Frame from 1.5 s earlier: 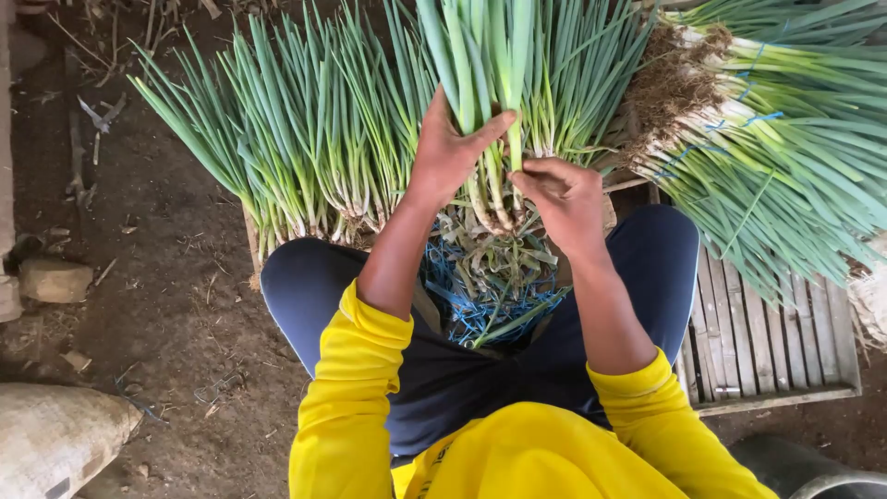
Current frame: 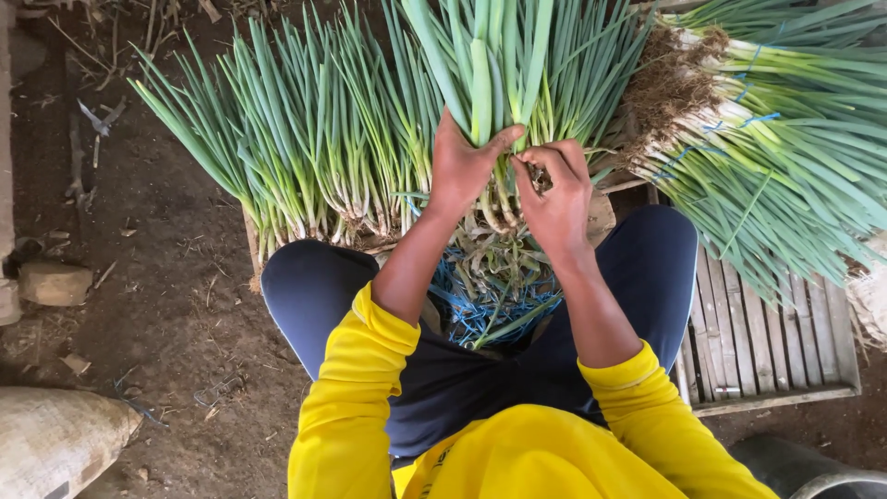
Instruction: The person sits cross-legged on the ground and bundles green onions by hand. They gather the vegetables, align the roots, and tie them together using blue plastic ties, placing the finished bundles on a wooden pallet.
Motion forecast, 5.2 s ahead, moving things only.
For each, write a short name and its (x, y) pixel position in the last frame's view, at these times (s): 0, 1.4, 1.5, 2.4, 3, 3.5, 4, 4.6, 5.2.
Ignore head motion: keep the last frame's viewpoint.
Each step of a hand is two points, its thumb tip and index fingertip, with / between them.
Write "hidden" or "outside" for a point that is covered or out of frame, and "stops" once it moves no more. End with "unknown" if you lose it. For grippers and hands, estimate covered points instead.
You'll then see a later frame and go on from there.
bunch of green onions: (491, 97) (457, 84) (455, 85) (433, 91) (500, 106) (464, 90) (425, 88) (424, 90) (441, 95)
single green onion leaf: hidden hidden hidden hidden (545, 77) (641, 182) (657, 327) (616, 352) (485, 184)
left hand: (520, 133)/(486, 96) (481, 91)/(418, 73) (474, 89)/(437, 64) (410, 87)/(491, 95) (462, 87)/(477, 92) (471, 94)/(487, 112) (431, 82)/(443, 87) (432, 85)/(438, 105) (464, 96)/(416, 86)
right hand: (518, 157)/(524, 160) (518, 213)/(525, 204) (519, 217)/(526, 209) (488, 206)/(496, 179) (503, 175)/(507, 170) (535, 174)/(526, 169) (562, 257)/(579, 257) (550, 275)/(570, 277) (485, 248)/(497, 247)

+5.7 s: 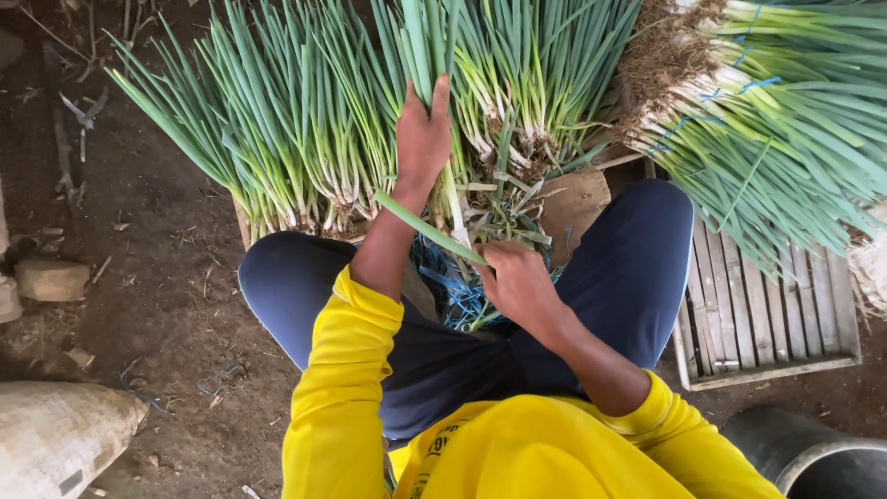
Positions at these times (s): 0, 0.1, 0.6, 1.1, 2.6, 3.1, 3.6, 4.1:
bunch of green onions: (430, 83) (427, 83) (402, 99) (445, 103) (394, 42) (390, 38) (438, 45) (484, 77)
left hand: (445, 83)/(411, 82) (439, 81)/(408, 81) (424, 88)/(398, 73) (483, 125)/(416, 97) (429, 56)/(410, 53) (411, 22)/outside (466, 46)/(469, 46) (503, 91)/(499, 80)
right hand: (478, 265)/(481, 259) (484, 273)/(483, 276) (491, 258)/(503, 231) (461, 260)/(475, 253) (492, 355)/(492, 362) (499, 220)/(488, 200) (477, 213)/(488, 216) (471, 246)/(472, 244)

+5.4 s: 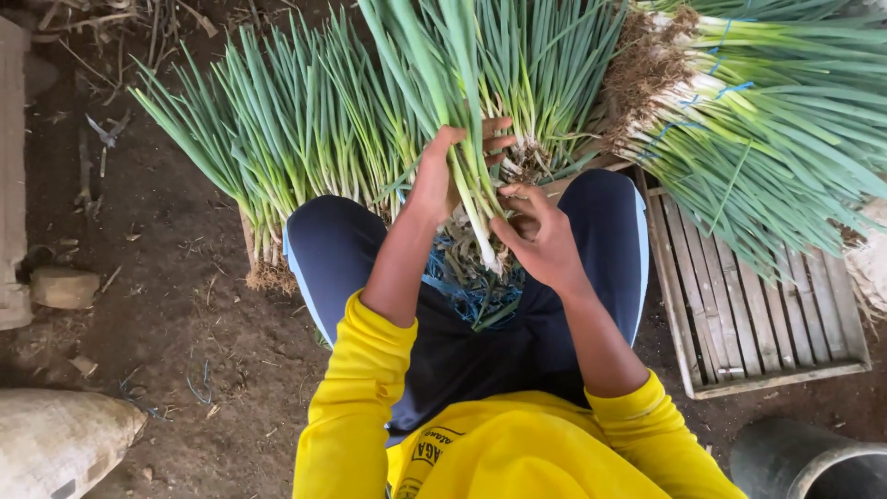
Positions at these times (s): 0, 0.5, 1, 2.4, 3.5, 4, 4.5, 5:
bunch of green onions: (449, 111) (457, 114) (468, 113) (443, 149) (446, 155) (436, 139) (454, 128) (465, 118)
left hand: (462, 128)/(503, 113) (476, 167)/(495, 121) (504, 141)/(481, 125) (470, 185)/(451, 186) (475, 190)/(458, 193) (464, 163)/(445, 160) (476, 141)/(481, 149) (444, 120)/(493, 129)
right hand: (493, 220)/(502, 193) (516, 209)/(513, 197) (559, 204)/(570, 187) (462, 317)/(487, 328) (462, 344)/(451, 340) (499, 282)/(495, 276) (511, 233)/(509, 229) (499, 209)/(502, 197)

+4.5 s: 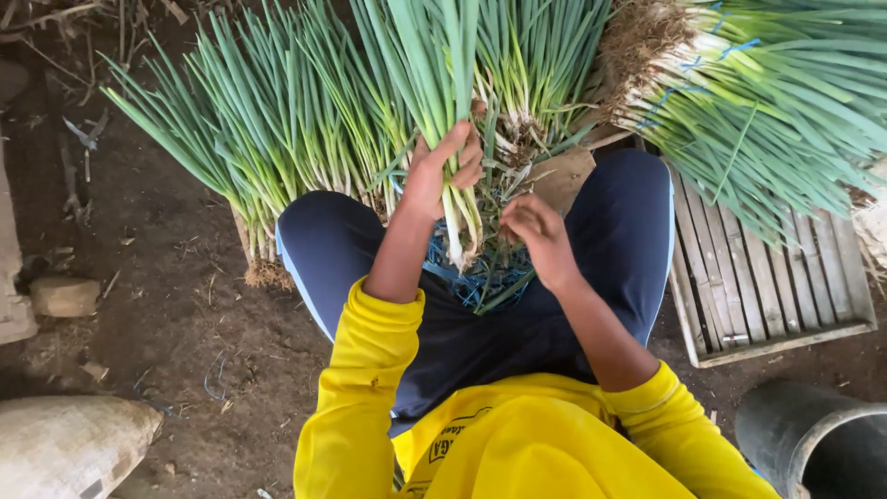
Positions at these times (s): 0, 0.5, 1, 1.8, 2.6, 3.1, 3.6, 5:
bunch of green onions: (438, 114) (448, 102) (457, 98) (469, 95) (437, 95) (456, 100) (452, 103) (425, 100)
left hand: (462, 125)/(468, 134) (427, 106)/(479, 112) (487, 150)/(491, 122) (459, 113)/(473, 107) (443, 109)/(447, 102) (492, 133)/(460, 95) (485, 128)/(455, 90) (402, 100)/(459, 80)
right hand: (506, 218)/(504, 214) (492, 195)/(494, 182) (471, 201)/(501, 158) (508, 172)/(522, 156) (486, 174)/(498, 162) (499, 179)/(502, 170) (490, 188)/(498, 172) (526, 169)/(533, 166)

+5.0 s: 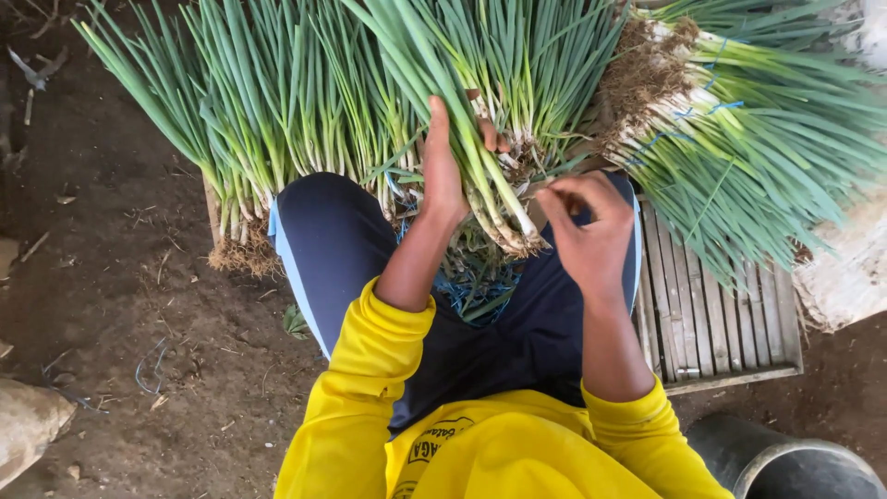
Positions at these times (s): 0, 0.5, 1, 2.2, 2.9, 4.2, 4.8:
bunch of green onions: (446, 105) (452, 100) (445, 98) (439, 89) (412, 97) (459, 95) (472, 97)
left hand: (426, 101)/(481, 92) (460, 118)/(473, 107) (455, 108)/(463, 107) (449, 91)/(416, 95) (415, 80)/(383, 81) (486, 125)/(476, 102) (503, 118)/(492, 87)
right hand: (537, 192)/(545, 190) (479, 199)/(488, 190) (501, 208)/(501, 208) (497, 210)/(498, 204) (510, 238)/(507, 232) (488, 178)/(512, 158) (508, 177)/(517, 173)

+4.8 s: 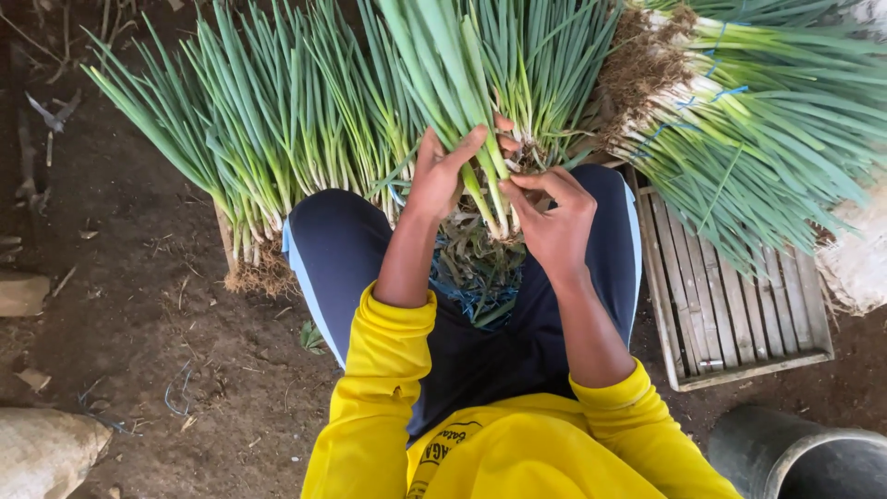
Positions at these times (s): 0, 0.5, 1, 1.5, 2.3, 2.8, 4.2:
bunch of green onions: (463, 105) (460, 108) (477, 112) (483, 117) (485, 118) (484, 119) (451, 113)
left hand: (494, 124)/(483, 93) (475, 116)/(488, 109) (490, 136)/(475, 85) (494, 148)/(473, 85) (500, 159)/(486, 95) (494, 157)/(476, 92) (465, 131)/(435, 91)
right hand: (504, 181)/(513, 177) (512, 180)/(513, 175) (519, 182)/(525, 172) (501, 185)/(502, 172) (501, 184)/(502, 173) (502, 196)/(505, 190) (529, 244)/(527, 234)

